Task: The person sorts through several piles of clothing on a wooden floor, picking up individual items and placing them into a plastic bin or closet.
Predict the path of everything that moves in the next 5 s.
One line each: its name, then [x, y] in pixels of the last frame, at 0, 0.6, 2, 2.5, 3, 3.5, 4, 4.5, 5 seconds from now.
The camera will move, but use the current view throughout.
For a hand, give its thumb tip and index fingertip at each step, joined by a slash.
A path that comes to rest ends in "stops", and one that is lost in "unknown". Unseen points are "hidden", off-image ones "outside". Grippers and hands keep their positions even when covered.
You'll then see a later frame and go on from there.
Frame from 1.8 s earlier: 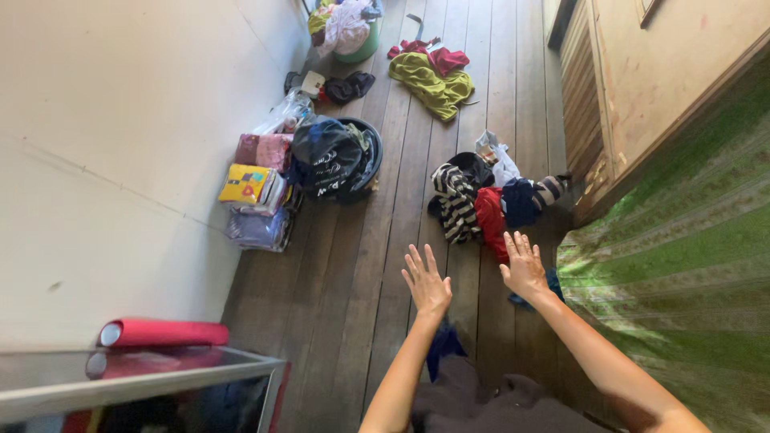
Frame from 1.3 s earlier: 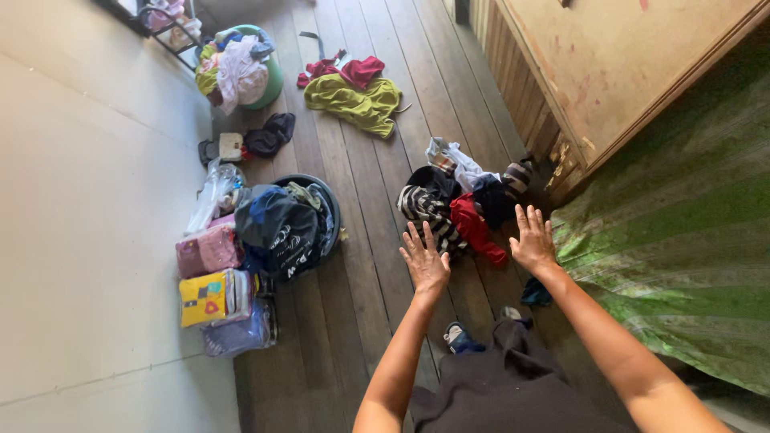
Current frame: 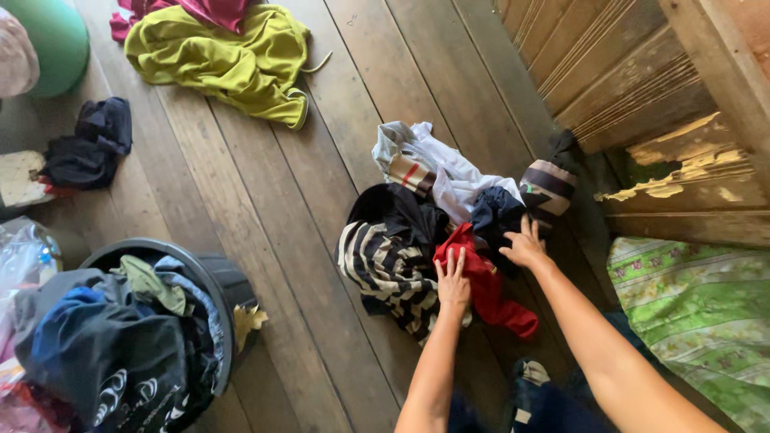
red and navy clothes bundle: [484, 250] [487, 288] outside outside outside hidden hidden hidden hidden
left hand: [465, 285]/[464, 278] [461, 310]/[458, 309] unknown
right hand: [500, 250]/[502, 235] [526, 297]/[520, 277] unknown

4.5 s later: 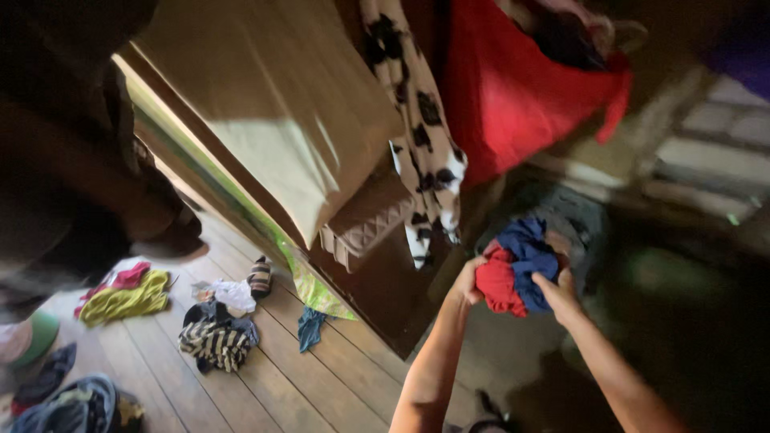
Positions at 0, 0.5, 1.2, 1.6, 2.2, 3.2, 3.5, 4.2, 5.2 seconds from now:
red and navy clothes bundle: [517, 267] [500, 247] [540, 227] [554, 248] [554, 248] hidden hidden hidden hidden
left hand: [489, 257]/[507, 257] [489, 240]/[502, 234] [525, 193]/[511, 202] [530, 199]/[526, 210] [502, 242]/[476, 247] outside outside [89, 386]/[81, 398] [129, 326]/[122, 338]
right hand: [535, 273]/[546, 252] [525, 236]/[527, 229] [579, 196]/[588, 173] [591, 200]/[593, 177] [539, 237]/[532, 210] [320, 428]/[299, 398] [247, 396]/[229, 370] [143, 352]/[135, 328] [166, 291]/[162, 276]

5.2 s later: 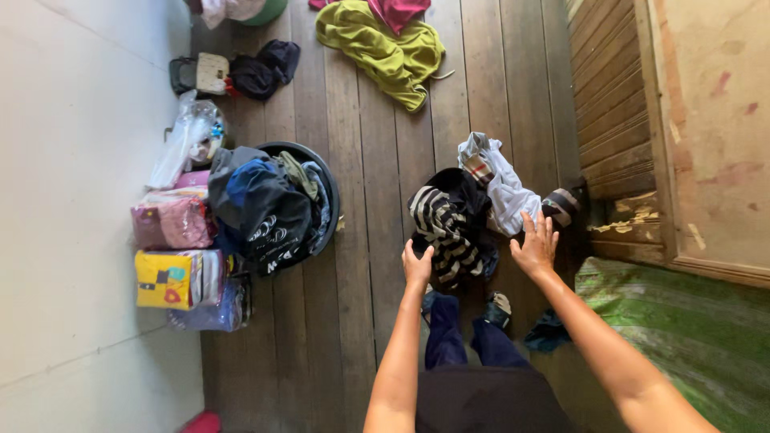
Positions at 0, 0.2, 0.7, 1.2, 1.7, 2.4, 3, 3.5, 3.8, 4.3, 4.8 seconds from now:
striped and black clothes bundle: [448, 226] [448, 226] [447, 220] [449, 219] [466, 205] [572, 185] [634, 309] outside outside outside outside
left hand: [432, 246]/[408, 237] [433, 227]/[413, 220] [443, 224]/[418, 218] [430, 232]/[423, 227] [443, 216]/[440, 204] [617, 168]/[605, 140] [731, 361]/[743, 308] outside outside outside outside
right hand: [510, 242]/[523, 211] [496, 225]/[506, 198] [467, 212]/[487, 191] [476, 210]/[480, 202] [506, 202]/[513, 177] [634, 193]/[677, 147] [694, 390]/outside outside outside outside outside

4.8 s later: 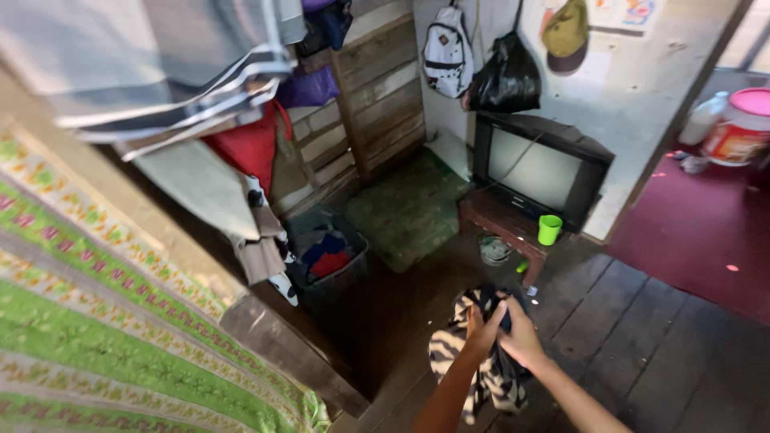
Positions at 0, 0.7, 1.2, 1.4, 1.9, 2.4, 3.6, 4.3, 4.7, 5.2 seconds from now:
striped and black clothes bundle: [479, 346] [437, 228] [366, 204] [328, 183] [331, 199] [331, 199] hidden hidden hidden hidden
left hand: [505, 305]/[473, 300] [442, 186]/[430, 193] [363, 160]/[355, 170] [328, 145]/[320, 152] [317, 181]/[301, 188] [324, 187]/[303, 194] [447, 374]/[462, 418] outside outside outside
right hand: [496, 324]/[500, 293] [444, 200]/[438, 180] [369, 172]/[358, 158] [337, 155]/[326, 139] [325, 177]/[310, 167] [328, 182]/[311, 176] [439, 386]/[409, 399] outside outside outside

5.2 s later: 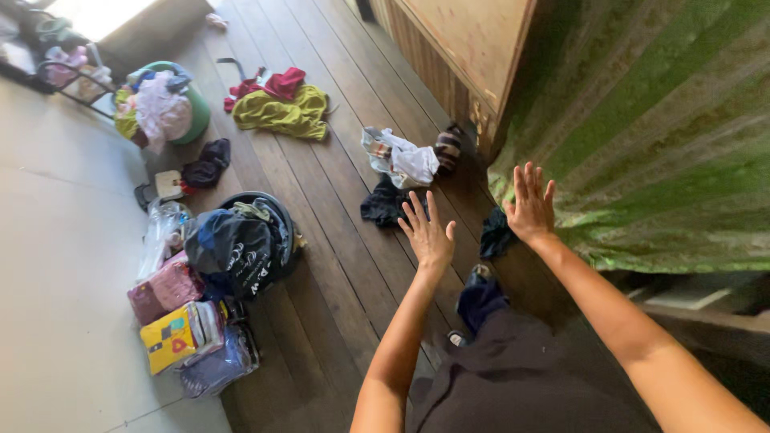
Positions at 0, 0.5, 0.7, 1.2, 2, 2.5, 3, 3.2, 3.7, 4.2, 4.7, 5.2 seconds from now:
dark teal garment: [496, 232] [496, 232] [496, 232] [496, 232] [479, 227] [453, 222] [428, 208] [421, 208] [427, 229] [436, 212] [456, 176] [512, 239]
black and gray-purple clothes bundle: [390, 203] [390, 203] [390, 203] [390, 203] [390, 203] [390, 203] [390, 203] [390, 203] [418, 214] [431, 197] [457, 152] [539, 205]
left hand: [452, 224]/[426, 193] [442, 194]/[424, 165] [437, 199]/[423, 173] [436, 211]/[427, 192] [435, 229]/[426, 222] [435, 223]/[433, 229] [413, 210]/[409, 209] [405, 215]/[389, 204] [420, 225]/[414, 220] [428, 198]/[425, 189] [447, 154]/[446, 146] [515, 219]/[526, 206]
right hand: [503, 202]/[518, 167] [506, 186]/[523, 160] [498, 193]/[514, 171] [488, 215]/[509, 204] [452, 237]/[452, 236] [432, 237]/[430, 233] [429, 213]/[431, 205] [422, 209]/[432, 192] [428, 225]/[434, 219] [437, 202]/[446, 194] [465, 160]/[480, 149] [535, 226]/[553, 224]

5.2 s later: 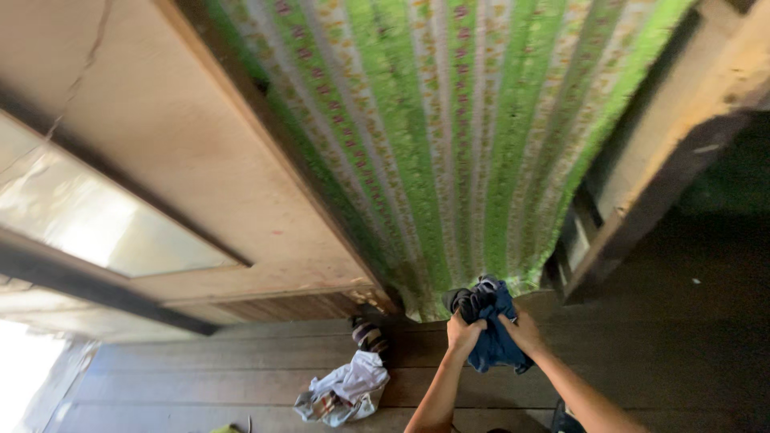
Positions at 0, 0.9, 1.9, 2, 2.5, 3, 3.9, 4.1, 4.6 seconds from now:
dark teal garment: [498, 337] outside outside outside [738, 52] [725, 63] hidden hidden hidden
black and gray-purple clothes bundle: [472, 300] outside [712, 148] [709, 147] [633, 98] [623, 132] [623, 132] hidden hidden
left hand: [482, 324]/[474, 309] outside outside outside [741, 38]/[709, 41] [719, 47]/[697, 37] outside outside outside
right hand: [496, 312]/[500, 298] outside outside outside [752, 35]/[742, 29] [730, 47]/[713, 38] outside outside outside

